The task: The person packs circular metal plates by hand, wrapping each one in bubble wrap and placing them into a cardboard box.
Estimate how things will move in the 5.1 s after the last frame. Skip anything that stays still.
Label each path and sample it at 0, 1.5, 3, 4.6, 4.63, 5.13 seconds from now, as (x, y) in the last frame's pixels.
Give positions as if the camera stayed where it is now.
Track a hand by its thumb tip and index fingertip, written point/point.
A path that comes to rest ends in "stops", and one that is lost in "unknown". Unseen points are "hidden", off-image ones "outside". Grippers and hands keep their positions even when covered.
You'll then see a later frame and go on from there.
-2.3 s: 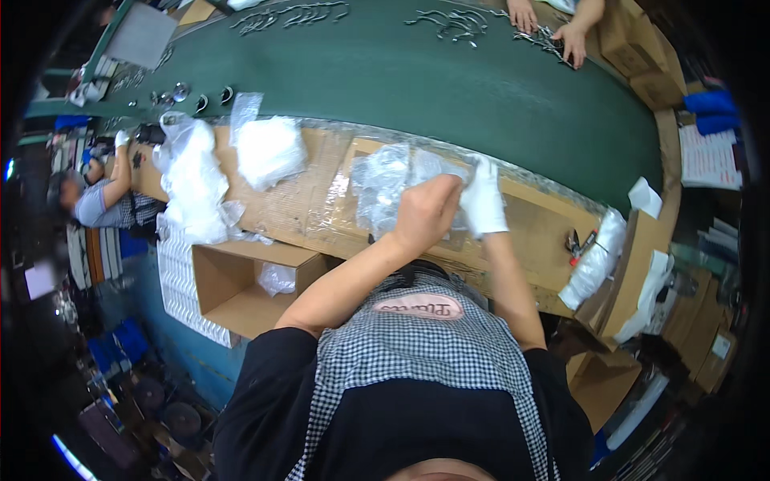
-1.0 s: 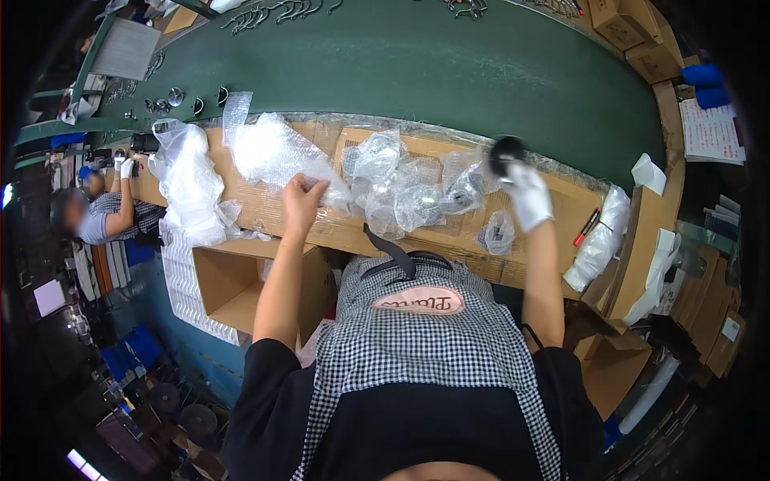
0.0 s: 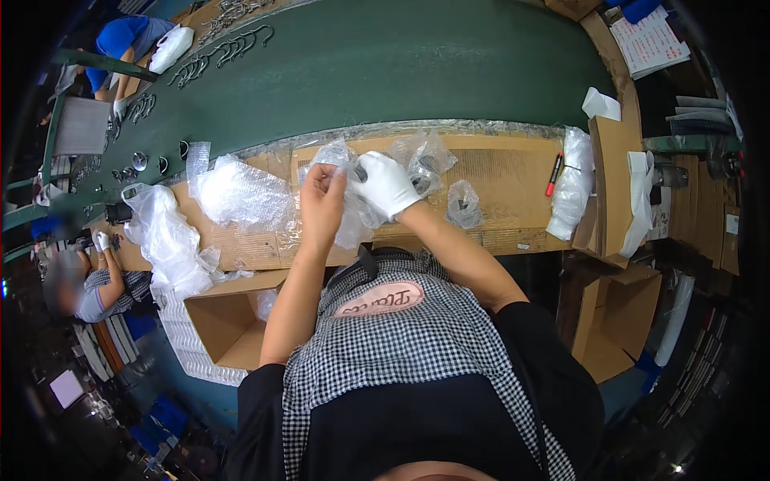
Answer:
round shiny metal plate: (162, 165) (162, 165) (162, 165) (162, 165) (162, 165) (184, 165)
clear bubble wrap bag: hidden (277, 252) (178, 279) (262, 204) stops
clear bubble wrap bag: (199, 164) (199, 164) (199, 164) (206, 170) (206, 174) (198, 187)
left hand: (343, 172)/(342, 174) (245, 229)/(250, 221) (168, 281)/(162, 279) (221, 168)/(215, 170) (221, 170)/(216, 172) (197, 188)/(196, 185)
right hand: (353, 176)/(362, 169) (458, 204)/(461, 171) (206, 215)/(199, 197) (262, 181)/(266, 177) (245, 172)/(250, 170) (191, 158)/(193, 162)

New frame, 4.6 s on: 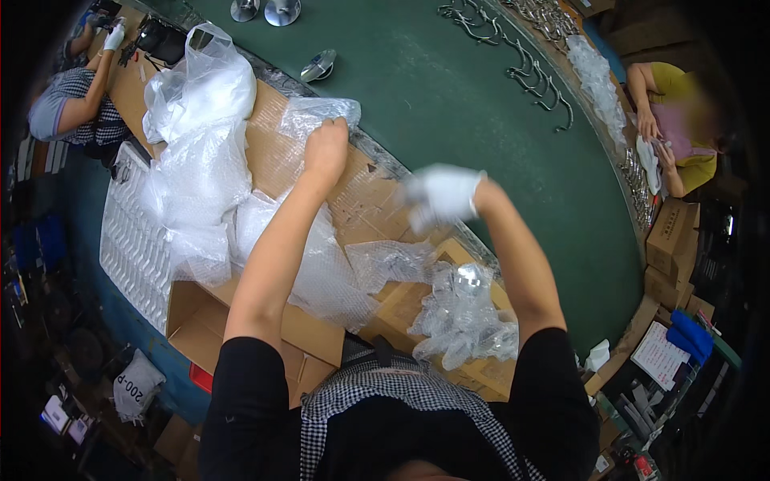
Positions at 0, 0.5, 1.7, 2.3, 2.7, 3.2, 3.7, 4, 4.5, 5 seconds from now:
round shiny metal plate: (318, 66) (349, 121) (403, 292) (399, 268) (399, 268) (399, 268) hidden hidden hidden hidden
round shiny metal plate: (283, 11) (283, 11) (283, 11) (283, 11) (310, 23) (291, 209) (370, 250) (369, 247) (369, 268) (369, 268)
round shiny metal plate: (245, 8) (245, 8) (245, 8) (245, 8) (245, 8) (245, 8) (245, 8) (245, 8) (245, 8) (277, 32)
clear bubble wrap bag: (320, 115) (318, 148) (403, 295) (399, 268) (399, 268) (399, 268) hidden hidden hidden hidden
clear bubble wrap bag: hidden hidden hidden (281, 212) (278, 218) (268, 187) (352, 236) (370, 245) (370, 264) (370, 264)
left hand: (342, 133)/(334, 127) (317, 150)/(317, 143) (420, 338)/(424, 330) (309, 244)/(303, 241) (279, 227)/(271, 221) (280, 193)/(283, 178) (394, 277)/(392, 268) (402, 271)/(402, 263) (298, 214)/(297, 208) (273, 183)/(273, 172)
right hand: (394, 205)/(391, 194) (357, 115)/(346, 112) (395, 285)/(384, 255) (398, 233)/(390, 188) (318, 19)/(344, 11) (330, 184)/(318, 171) (374, 235)/(377, 220) (383, 207)/(392, 192) (360, 177)/(343, 162) (294, 35)/(299, 34)

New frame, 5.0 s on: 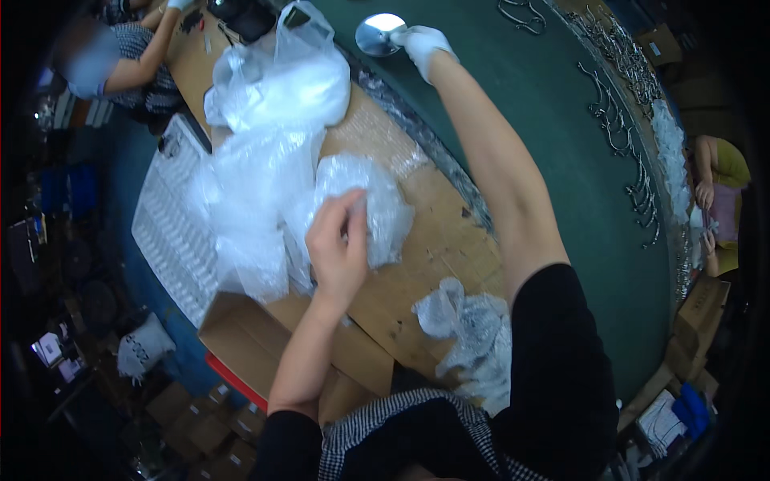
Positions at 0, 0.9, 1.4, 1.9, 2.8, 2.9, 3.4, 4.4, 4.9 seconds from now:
round shiny metal plate: (380, 35) (446, 326) (435, 317) (435, 317) hidden hidden hidden hidden hidden
round shiny metal plate: outside outside outside outside (543, 418) (545, 419) (537, 393) (523, 340) (523, 340)
clear bubble wrap bag: (371, 216) (442, 312) (432, 325) (432, 325) hidden hidden hidden hidden hidden
clear bubble wrap bag: hidden hidden (352, 197) (368, 249) (517, 277) (517, 302) (519, 338) stops
large bunch of bubble-wrapped plates: (484, 355) (484, 355) (484, 355) (484, 355) (484, 355) (484, 355) (484, 355) (516, 350) (515, 353)
left hand: (356, 213)/(359, 202) (471, 354)/(482, 344) (378, 235)/(375, 232) (379, 243)/(376, 232) (510, 409)/(527, 412) (515, 427)/(526, 429) (529, 426)/(531, 421) (508, 365)/(520, 356) (514, 388)/(517, 376)
right hand: (387, 39)/(390, 39) (434, 308)/(439, 287) (404, 214)/(396, 192) outside (557, 395)/(568, 397) (553, 408)/(563, 409) (527, 412)/(534, 403) (515, 392)/(544, 371) (514, 392)/(538, 372)

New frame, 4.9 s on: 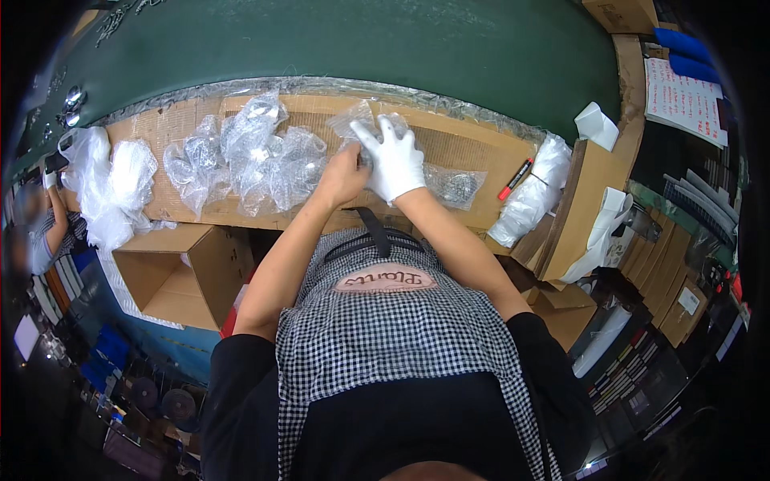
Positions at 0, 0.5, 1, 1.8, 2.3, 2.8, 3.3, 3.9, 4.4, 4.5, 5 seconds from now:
large bunch of bubble-wrapped plates: (365, 138) (340, 153) (343, 164) (348, 148) (336, 148) (326, 150) (332, 152) (356, 114) (328, 108) (327, 109) (324, 117)
left hand: (365, 166)/(358, 152) (312, 184)/(285, 158) (319, 172)/(304, 163) (329, 170)/(320, 150) (291, 177)/(271, 157) (272, 167)/(257, 158) (296, 162)/(276, 146) (313, 126)/(306, 100) (260, 119)/(246, 107) (265, 122)/(256, 106) (289, 157)/(265, 104)
right hand: (369, 170)/(362, 127) (369, 168)/(358, 140) (354, 184)/(361, 147) (349, 177)/(353, 138) (348, 173)/(324, 137) (283, 159)/(292, 140) (331, 179)/(345, 131) (363, 153)/(380, 103) (347, 133)/(341, 79) (346, 133)/(340, 79) (337, 131)/(338, 82)

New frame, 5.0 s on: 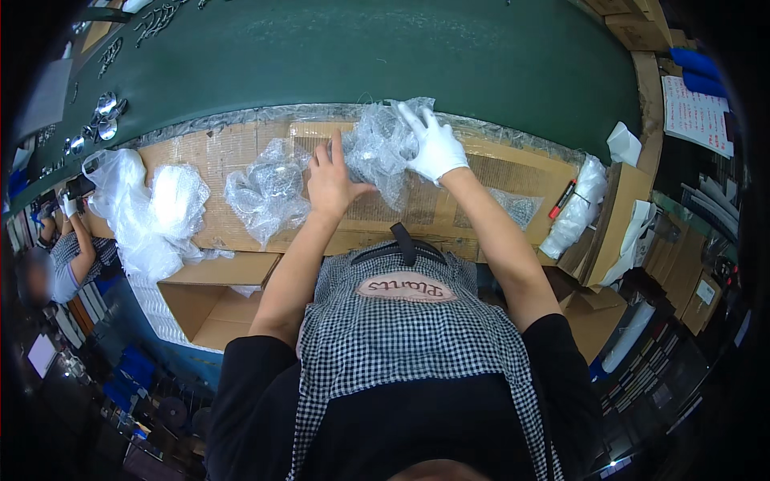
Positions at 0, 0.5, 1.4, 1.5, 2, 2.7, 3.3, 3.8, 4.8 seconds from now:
large bunch of bubble-wrapped plates: (385, 144) (379, 150) (385, 148) (386, 148) (405, 146) (406, 151) (608, 270) (630, 290) (570, 260)
left hand: (360, 186)/(335, 132) (376, 186)/(343, 130) (337, 179)/(336, 129) (332, 175)/(338, 128) (355, 178)/(353, 125) (378, 162)/(384, 133) (460, 119)/(479, 106) (607, 224)/(618, 236) (531, 210)/(557, 212)
right hand: (409, 161)/(408, 113) (405, 142)/(372, 102) (379, 171)/(368, 129) (367, 173)/(357, 135) (362, 167)/(360, 151) (420, 166)/(421, 122) (492, 158)/(520, 130) (591, 265)/(618, 271) (519, 230)/(521, 226)

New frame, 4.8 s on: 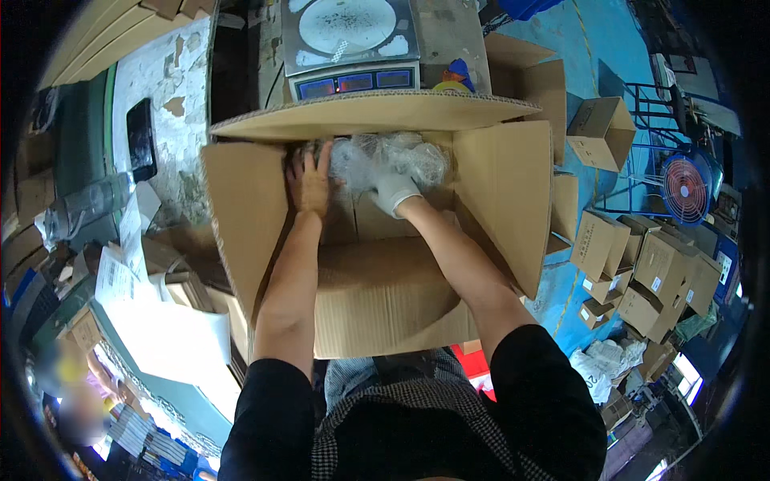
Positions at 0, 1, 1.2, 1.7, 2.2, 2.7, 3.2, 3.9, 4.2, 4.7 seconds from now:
large bunch of bubble-wrapped plates: (379, 162) (402, 145) (492, 155) (492, 155) (492, 155) hidden hidden hidden hidden hidden
small bunch of bubble-wrapped plates: (335, 434) (335, 434) (335, 434) (335, 434) (335, 434) (331, 419) (327, 398) (338, 401) (333, 405) (331, 403)
bubble-wrapped metal plate: (306, 330) (306, 330) (306, 330) (306, 330) (306, 330) (302, 310) (313, 391) (310, 386) (307, 388) (328, 361)
left hand: (338, 183)/(329, 142) (335, 195)/(321, 163) (362, 272)/(351, 228) (407, 263)/(407, 242) (348, 375)/(336, 375) (331, 417)/(322, 432) (335, 397)/(315, 404) (335, 404)/(328, 405) (346, 404)/(327, 413) (336, 397)/(313, 408)
right hand: (371, 195)/(370, 179) (374, 176)/(371, 166) (368, 195)/(368, 183) (375, 136)/(373, 126) (333, 312)/(316, 292) (304, 292)/(293, 284) (311, 381)/(297, 378) (327, 388)/(322, 398) (326, 406)/(290, 409) (316, 383)/(319, 379)

